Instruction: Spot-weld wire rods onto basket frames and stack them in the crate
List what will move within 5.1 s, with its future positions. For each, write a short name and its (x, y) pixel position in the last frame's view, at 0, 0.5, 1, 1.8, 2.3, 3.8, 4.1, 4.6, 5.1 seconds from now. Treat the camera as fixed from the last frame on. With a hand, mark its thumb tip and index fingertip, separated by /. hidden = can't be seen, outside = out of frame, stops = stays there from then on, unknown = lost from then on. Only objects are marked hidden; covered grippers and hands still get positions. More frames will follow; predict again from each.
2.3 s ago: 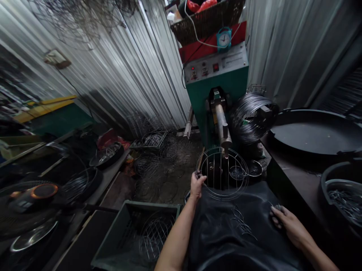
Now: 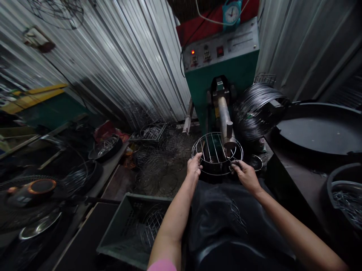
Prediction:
left hand: (202, 152)/(198, 158) (202, 152)/(198, 158) (202, 152)/(198, 158) (202, 154)/(199, 160) (203, 155)/(200, 159) (202, 156)/(198, 161) (203, 158)/(199, 162) stops
right hand: (232, 163)/(230, 165) (232, 164)/(230, 165) (231, 162)/(229, 162) (262, 200)/(258, 198) (264, 192)/(259, 190) (287, 239)/(291, 223) (270, 212)/(264, 207) (263, 204)/(262, 202) (263, 205)/(263, 201)

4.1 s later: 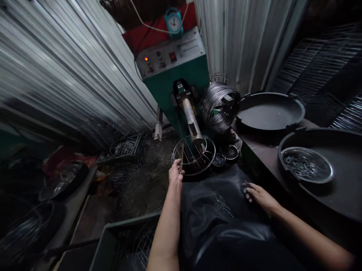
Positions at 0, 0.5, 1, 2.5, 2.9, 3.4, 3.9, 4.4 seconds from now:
right hand: (245, 189)/(240, 187) (239, 185)/(239, 183) (240, 186)/(239, 182) (206, 161)/(205, 160) (203, 158)/(202, 158) (205, 158)/(204, 157) (204, 156)/(202, 156) (226, 167)/(224, 165)

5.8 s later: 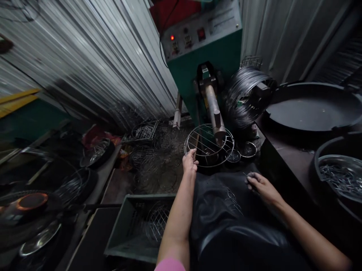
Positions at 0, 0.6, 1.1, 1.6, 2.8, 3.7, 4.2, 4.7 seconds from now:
round wire basket frame: (209, 145) (211, 142) (210, 142) (210, 142) (211, 142) (214, 141) (215, 141) (210, 143)
left hand: (195, 148)/(191, 153) (199, 146)/(193, 150) (198, 146)/(193, 151) (198, 144)/(193, 150) (200, 144)/(195, 150) (203, 142)/(199, 149) (196, 139)/(193, 144) (197, 147)/(191, 150)
right hand: (245, 174)/(246, 176) (226, 154)/(224, 154) (225, 152)/(223, 152) (223, 149)/(221, 150) (220, 156)/(220, 156) (223, 150)/(222, 151) (248, 172)/(245, 173) (217, 158)/(214, 159)

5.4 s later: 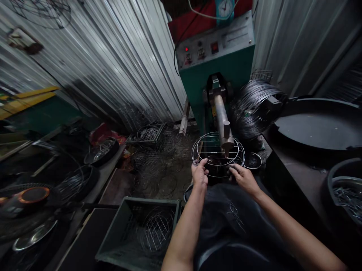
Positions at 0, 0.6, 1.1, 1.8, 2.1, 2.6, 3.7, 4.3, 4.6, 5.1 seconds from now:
short wire rods: hidden hidden hidden hidden hidden hidden hidden hidden (253, 201) (255, 209)
left hand: (207, 158)/(198, 160) (207, 155)/(200, 159) (207, 154)/(201, 159) (205, 156)/(202, 162) (196, 152)/(196, 158) (193, 161)/(195, 167) (193, 158)/(195, 164) (194, 158)/(195, 163) (194, 158)/(195, 163) (197, 157)/(197, 163)
right hand: (229, 167)/(227, 170) (229, 163)/(227, 165) (228, 161)/(227, 163) (233, 166)/(231, 163) (237, 209)/(238, 208) (233, 210)/(234, 208) (242, 211)/(242, 210) (231, 208)/(231, 207) (253, 207)/(251, 203) (257, 211)/(255, 212)

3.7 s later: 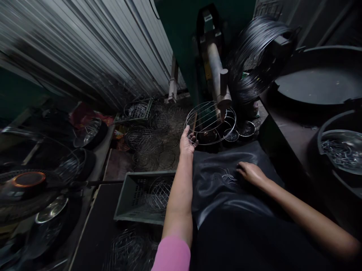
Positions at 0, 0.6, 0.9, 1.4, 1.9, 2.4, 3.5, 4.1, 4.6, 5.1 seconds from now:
short wire rods: hidden hidden (247, 160) (249, 167) (244, 147) (226, 129) (227, 128) (244, 132) (252, 152) (233, 128)
left hand: (188, 125)/(190, 132) (189, 126)/(190, 131) (188, 125)/(190, 131) (192, 124)/(192, 131) (197, 125)/(191, 132) (198, 123)/(189, 125) (199, 123)/(191, 127) (191, 117)/(191, 124) (194, 125)/(189, 130) (196, 126)/(192, 129)
right hand: (237, 170)/(237, 169) (226, 169)/(226, 169) (247, 165)/(246, 163) (251, 168)/(248, 170) (245, 149)/(244, 150) (224, 130)/(224, 131) (228, 126)/(226, 128) (242, 135)/(239, 133) (250, 154)/(251, 153) (235, 129)/(233, 129)

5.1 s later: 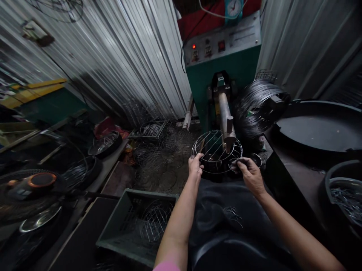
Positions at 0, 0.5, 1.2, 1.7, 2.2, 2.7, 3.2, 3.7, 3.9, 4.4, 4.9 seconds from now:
short wire rods: (236, 162) (229, 163) (231, 159) (239, 163) (228, 164) (228, 163) (229, 158) (229, 158) hidden hidden hidden
left hand: (203, 154)/(199, 156) (202, 152)/(197, 153) (204, 150)/(200, 153) (205, 149)/(201, 153) (205, 150)/(199, 151) (206, 149)/(201, 151) stops
right hand: (238, 163)/(236, 163) (228, 164)/(227, 162) (230, 159)/(230, 159) (238, 161)/(235, 159) (226, 165)/(224, 165) (227, 163)/(226, 163) (228, 159)/(227, 160) (228, 157)/(226, 159) (234, 166)/(232, 160) (252, 209)/(247, 207) (235, 217)/(232, 212)

